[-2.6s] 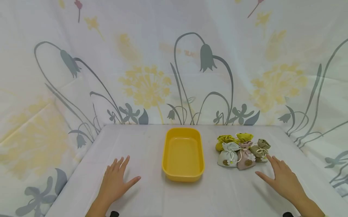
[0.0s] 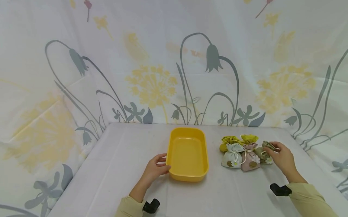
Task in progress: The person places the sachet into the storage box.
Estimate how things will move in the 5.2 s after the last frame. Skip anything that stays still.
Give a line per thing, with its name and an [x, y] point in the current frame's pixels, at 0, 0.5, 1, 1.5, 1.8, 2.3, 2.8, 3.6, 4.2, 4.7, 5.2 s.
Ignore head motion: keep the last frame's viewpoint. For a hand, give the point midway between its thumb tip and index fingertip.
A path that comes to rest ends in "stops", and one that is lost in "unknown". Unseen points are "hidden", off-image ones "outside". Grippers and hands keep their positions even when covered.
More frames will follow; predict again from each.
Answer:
olive beige sachet: [264, 154] [266, 154] [270, 158] [272, 163] [272, 165] [264, 167] [246, 163] [220, 153] [207, 147] [198, 144] [190, 140]
right hand: [266, 145] [269, 146] [277, 149] [280, 154] [280, 154] [272, 155] [255, 151] [227, 143] [212, 137] [201, 133] [193, 129]

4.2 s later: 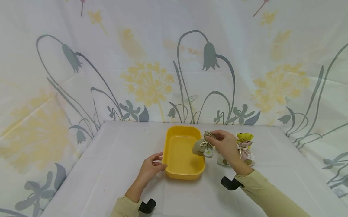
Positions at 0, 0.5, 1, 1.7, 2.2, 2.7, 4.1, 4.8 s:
olive beige sachet: [204, 146] [195, 142] [186, 139] [179, 136] stops
right hand: [208, 135] [198, 131] [189, 128] [182, 126] [180, 127] [183, 129] [194, 143] [210, 150]

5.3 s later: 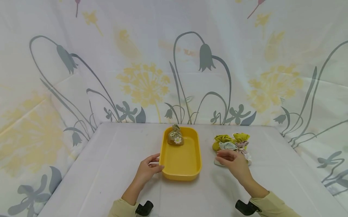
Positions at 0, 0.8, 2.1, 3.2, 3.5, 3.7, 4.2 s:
pink sachet: [244, 151] [244, 151] [241, 157] [240, 159] [240, 161] [241, 162] [240, 165]
right hand: [217, 155] [233, 154] [246, 146] [243, 147] [247, 148] [249, 150] [249, 154]

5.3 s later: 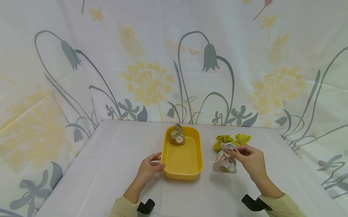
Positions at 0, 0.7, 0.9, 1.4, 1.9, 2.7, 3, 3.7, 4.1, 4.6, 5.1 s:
pink sachet: [225, 162] [208, 153] [202, 151] [191, 147] [181, 143] [175, 144] stops
right hand: [232, 150] [213, 141] [208, 139] [195, 136] [185, 133] [176, 134] [177, 135] [184, 140] [187, 146] [193, 151] [207, 155]

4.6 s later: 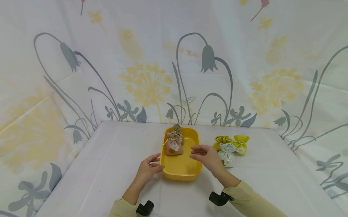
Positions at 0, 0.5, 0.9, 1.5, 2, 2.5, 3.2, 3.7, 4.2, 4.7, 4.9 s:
yellow sachet: [240, 145] [240, 145] [240, 145] [240, 145] [240, 145] [240, 145] [240, 145] [240, 145] [241, 146] [244, 154] [247, 156]
right hand: [192, 151] [206, 156] [219, 157] [237, 159] [244, 154] [248, 148] [247, 139] [242, 138] [243, 140] [249, 145] [253, 147]

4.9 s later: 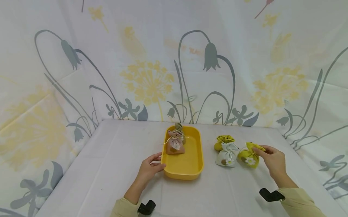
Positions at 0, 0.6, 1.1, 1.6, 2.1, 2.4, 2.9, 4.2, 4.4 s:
yellow sachet: [250, 156] [252, 161] [246, 163] [242, 164] [232, 166] [225, 164] [212, 158] [178, 152] [176, 153]
right hand: [255, 146] [257, 151] [252, 152] [247, 153] [240, 155] [231, 153] [218, 148] [182, 143] [178, 144]

